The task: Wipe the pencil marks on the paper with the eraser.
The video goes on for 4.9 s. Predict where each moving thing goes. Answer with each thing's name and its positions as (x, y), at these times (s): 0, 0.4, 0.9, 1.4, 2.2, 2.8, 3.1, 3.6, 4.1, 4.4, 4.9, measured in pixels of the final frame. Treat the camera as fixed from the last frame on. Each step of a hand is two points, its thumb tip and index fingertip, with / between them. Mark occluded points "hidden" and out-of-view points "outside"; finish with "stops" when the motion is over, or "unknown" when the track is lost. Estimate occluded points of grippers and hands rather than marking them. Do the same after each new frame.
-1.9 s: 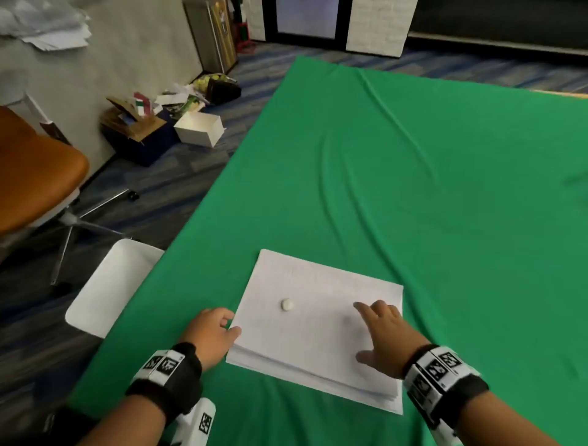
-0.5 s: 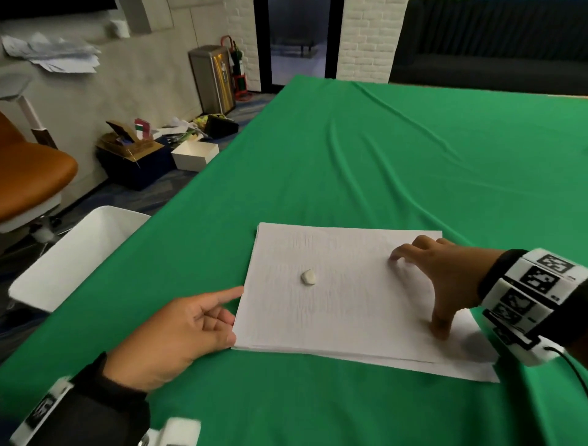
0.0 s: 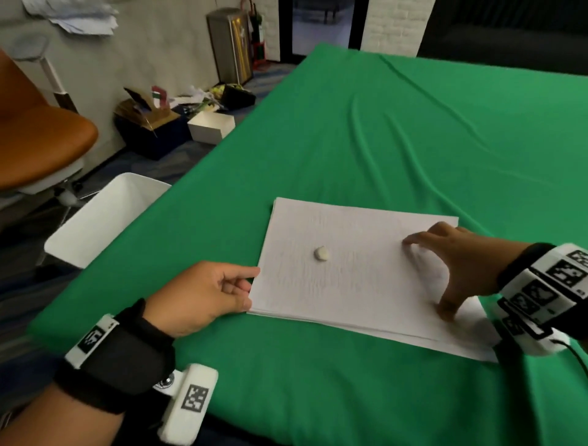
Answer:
small white eraser: (322, 254) (322, 254) (322, 254) (311, 237) (283, 221) (292, 217) (293, 216) (288, 207) (293, 219) stops
white paper sheet with pencil marks: (360, 270) (364, 268) (368, 268) (366, 269) (392, 277) (395, 279) stops
left hand: (249, 305)/(261, 269) (250, 311)/(262, 276) (264, 306)/(261, 278) (328, 265)/(323, 247) (282, 230)/(287, 220) (296, 221)/(294, 214) (298, 219)/(294, 214) (287, 209)/(290, 204) (290, 222)/(293, 220) stops
right hand: (435, 329)/(400, 243) (439, 325)/(404, 241) (369, 263)/(363, 226) (338, 288)/(330, 235) (317, 297)/(322, 235) (322, 300)/(311, 218) (322, 299)/(310, 217) (316, 299)/(308, 221) (312, 294)/(305, 216) stops

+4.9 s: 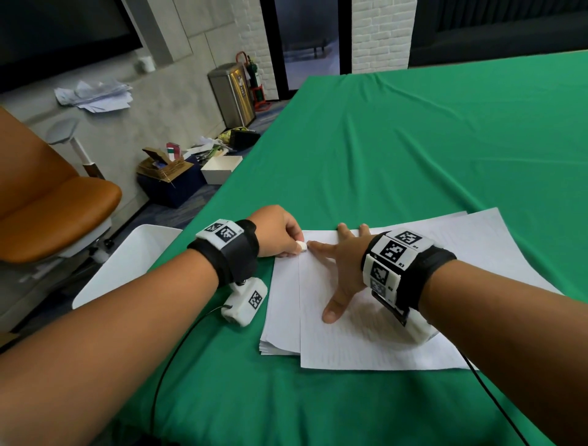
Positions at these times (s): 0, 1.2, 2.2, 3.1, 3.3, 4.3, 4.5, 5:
small white eraser: (301, 246) (291, 222) (305, 243) (302, 244) (304, 245) (295, 242) (300, 247) (305, 264)
left hand: (299, 251)/(298, 248) (287, 225)/(284, 223) (305, 241)/(303, 243) (300, 246)/(301, 241) (305, 245)/(304, 243) (294, 242)/(294, 239) (299, 246)/(299, 244) (303, 265)/(304, 259)
right hand: (325, 322)/(311, 240) (327, 321)/(320, 230) (327, 322)/(314, 239) stops

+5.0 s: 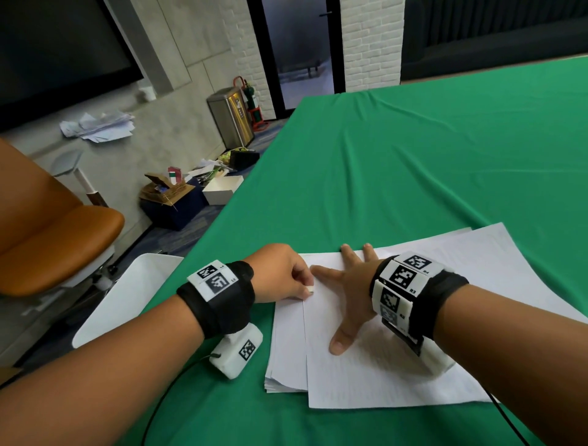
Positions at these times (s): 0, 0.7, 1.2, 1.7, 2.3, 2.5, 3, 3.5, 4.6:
small white eraser: (310, 289) (310, 282) (310, 279) (308, 296) (305, 275) (298, 292) (304, 273) (308, 287) (305, 290)
left hand: (308, 291)/(308, 284) (311, 290)/(308, 283) (310, 282)/(305, 280) (307, 297)/(307, 291) (305, 278)/(304, 275) (296, 292)/(298, 291) (305, 272)/(302, 269) (308, 287)/(308, 284) (305, 293)/(302, 289)
right hand: (334, 352)/(314, 264) (332, 352)/(316, 263) (335, 351)/(317, 263) (334, 352)/(316, 263) (332, 352)/(316, 262) (331, 352)/(316, 262) (320, 350)/(312, 266) (330, 362)/(314, 266) (332, 363)/(331, 288)

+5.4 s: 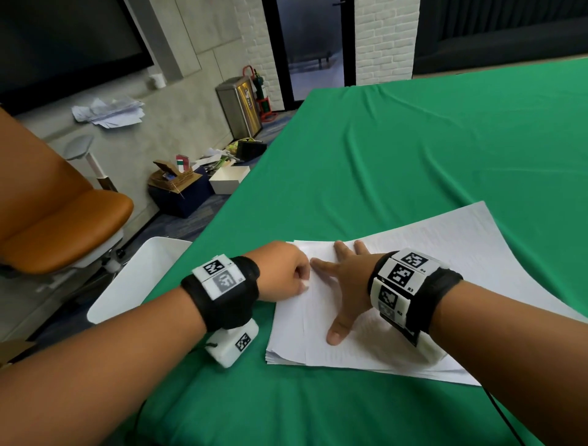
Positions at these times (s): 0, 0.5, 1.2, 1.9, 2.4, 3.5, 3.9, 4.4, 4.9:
small white eraser: (305, 283) (307, 274) (304, 272) (308, 289) (311, 288) (310, 290) (306, 280) (307, 285) (308, 308)
left hand: (305, 284)/(303, 282) (308, 276)/(307, 273) (307, 267)/(306, 265) (308, 290)/(306, 288) (309, 291)/(306, 285) (305, 290)/(306, 286) (305, 280)/(305, 275) (304, 287)/(307, 280) (305, 308)/(303, 301)

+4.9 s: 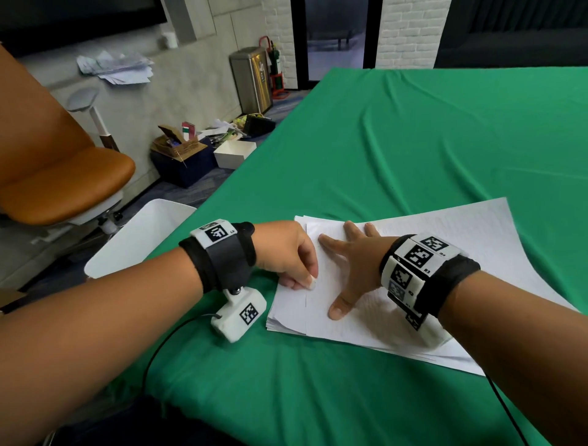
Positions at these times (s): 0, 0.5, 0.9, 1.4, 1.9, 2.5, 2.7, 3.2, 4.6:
small white eraser: (311, 283) (315, 288) (316, 254) (312, 245) (319, 268) (318, 262) (314, 293) (333, 286) (307, 222)
left hand: (308, 283)/(307, 276) (314, 286)/(314, 280) (314, 256)/(312, 248) (310, 248)/(306, 240) (318, 269)/(318, 263) (318, 266)/(317, 260) (311, 295)/(312, 290) (333, 290)/(337, 293) (307, 226)/(310, 227)
right hand: (333, 320)/(324, 234) (331, 319)/(323, 233) (329, 313)/(322, 232) (332, 311)/(326, 228) (334, 319)/(327, 229) (335, 321)/(326, 230) (335, 321)/(326, 230) (338, 317)/(342, 218) (341, 319)/(347, 229)

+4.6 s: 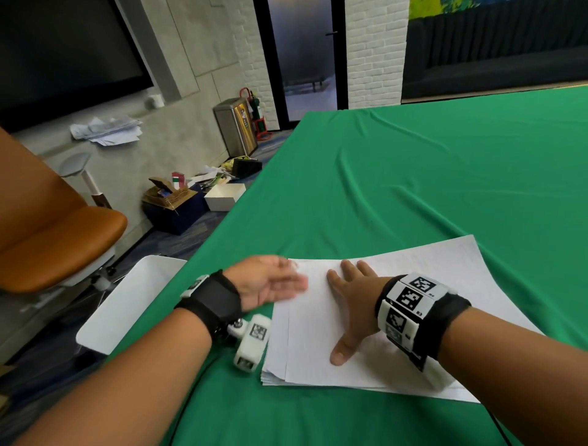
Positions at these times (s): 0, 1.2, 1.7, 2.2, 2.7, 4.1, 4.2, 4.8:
small white eraser: (294, 266) (295, 311) (298, 305) (296, 275) (293, 277) (298, 343) (296, 325) (296, 323)
white paper sheet with pencil marks: (404, 317) (396, 319) (396, 320) (396, 320) (397, 318) (394, 318) (391, 319) (397, 312)
left hand: (294, 269)/(297, 270) (293, 317)/(292, 310) (295, 310)/(294, 305) (296, 277)/(294, 276) (292, 277)/(289, 273) (297, 345)/(296, 337) (296, 329)/(294, 320) (295, 324)/(298, 321)
right hand: (337, 363)/(333, 267) (322, 360)/(311, 279) (325, 361)/(311, 281) (326, 363)/(312, 281) (326, 363)/(312, 281) (324, 364)/(312, 280) (325, 369)/(313, 280) (326, 357)/(315, 279)

